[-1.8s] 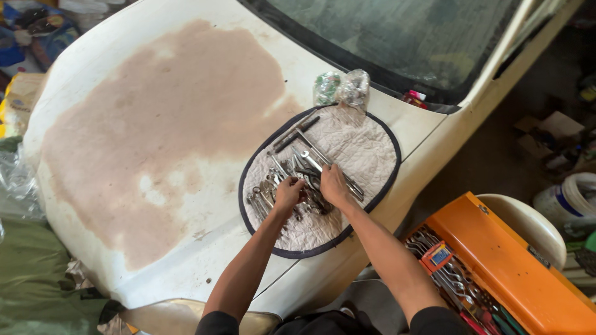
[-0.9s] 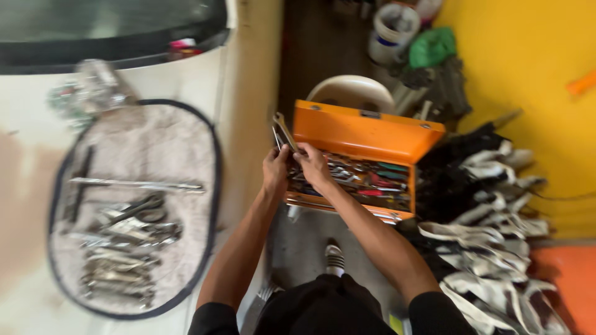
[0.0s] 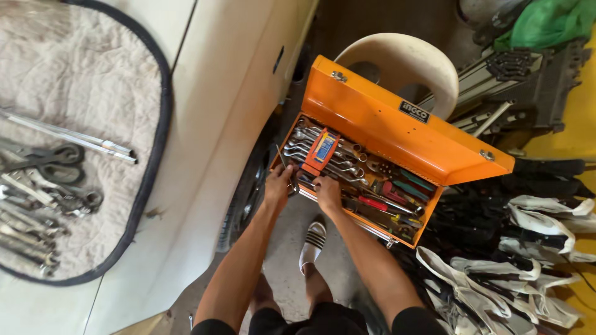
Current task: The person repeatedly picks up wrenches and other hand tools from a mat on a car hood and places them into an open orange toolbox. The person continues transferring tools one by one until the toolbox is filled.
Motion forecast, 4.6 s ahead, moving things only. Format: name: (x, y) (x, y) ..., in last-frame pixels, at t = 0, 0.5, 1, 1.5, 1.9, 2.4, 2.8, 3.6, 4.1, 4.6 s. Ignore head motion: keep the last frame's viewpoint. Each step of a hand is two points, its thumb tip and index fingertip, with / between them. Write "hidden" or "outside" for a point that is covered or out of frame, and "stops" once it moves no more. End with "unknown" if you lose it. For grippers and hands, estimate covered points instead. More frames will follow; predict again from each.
slim silver wrench: (284, 162) (337, 173) (398, 179) (407, 181) (402, 198) (412, 202) hidden hidden hidden hidden
left hand: (290, 165)/(293, 162) (339, 163)/(343, 162) (400, 181)/(402, 184) (396, 174)/(402, 176) (380, 186)/(381, 190) (394, 184)/(394, 183) (360, 134)/(359, 128) (51, 177)/(56, 169) (59, 180)/(57, 179) (81, 146)/(82, 156)
right hand: (316, 185)/(314, 182) (344, 185)/(348, 176) (406, 203)/(405, 196) (423, 201)/(427, 194) (427, 212)/(424, 204) (430, 200)/(430, 189) (393, 145)/(395, 124) (109, 148)/(101, 139) (87, 123)/(80, 115) (99, 120)/(96, 114)

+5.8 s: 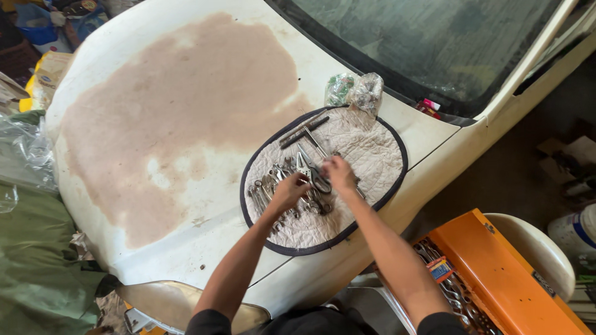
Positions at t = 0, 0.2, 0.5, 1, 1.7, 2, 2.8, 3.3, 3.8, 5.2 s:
long-nose locking pliers: (305, 171) (305, 171) (305, 171) (305, 171) (310, 164) (342, 171) (518, 329) outside outside outside
small silver wrench: (334, 159) (338, 171) stops
small shiny combination wrench: hidden (357, 162) (345, 177) stops
left hand: (308, 185)/(307, 182) (288, 183)/(289, 179) (291, 183)/(290, 180) (295, 186)/(293, 183) (291, 185)/(290, 172) (341, 192)/(340, 186) (512, 319)/(506, 310) (471, 316)/(468, 317) (409, 305)/(407, 301) (456, 325)/(461, 324)
right hand: (327, 166)/(325, 164) (361, 170)/(359, 164) (336, 171)/(339, 162) (309, 195)/(314, 180) (323, 178)/(325, 172) (347, 192)/(347, 184) outside/(492, 326) outside outside outside

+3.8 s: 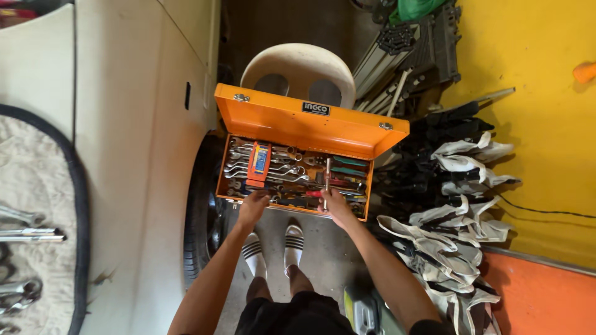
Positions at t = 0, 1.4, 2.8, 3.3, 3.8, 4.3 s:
long-nose locking pliers: (328, 179) (340, 167) (340, 172) stops
dark-handled scissors: hidden hidden outside outside (190, 188) (322, 167)
left hand: (268, 197)/(268, 193) (309, 174)/(312, 169) outside (12, 246)/(34, 238) (198, 187)/(207, 179) (316, 159)/(322, 165)
right hand: (321, 191)/(320, 193) (344, 169)/(345, 154) (39, 237)/(22, 231) (39, 240)/(33, 225) (223, 189)/(223, 174) (332, 185)/(334, 165)

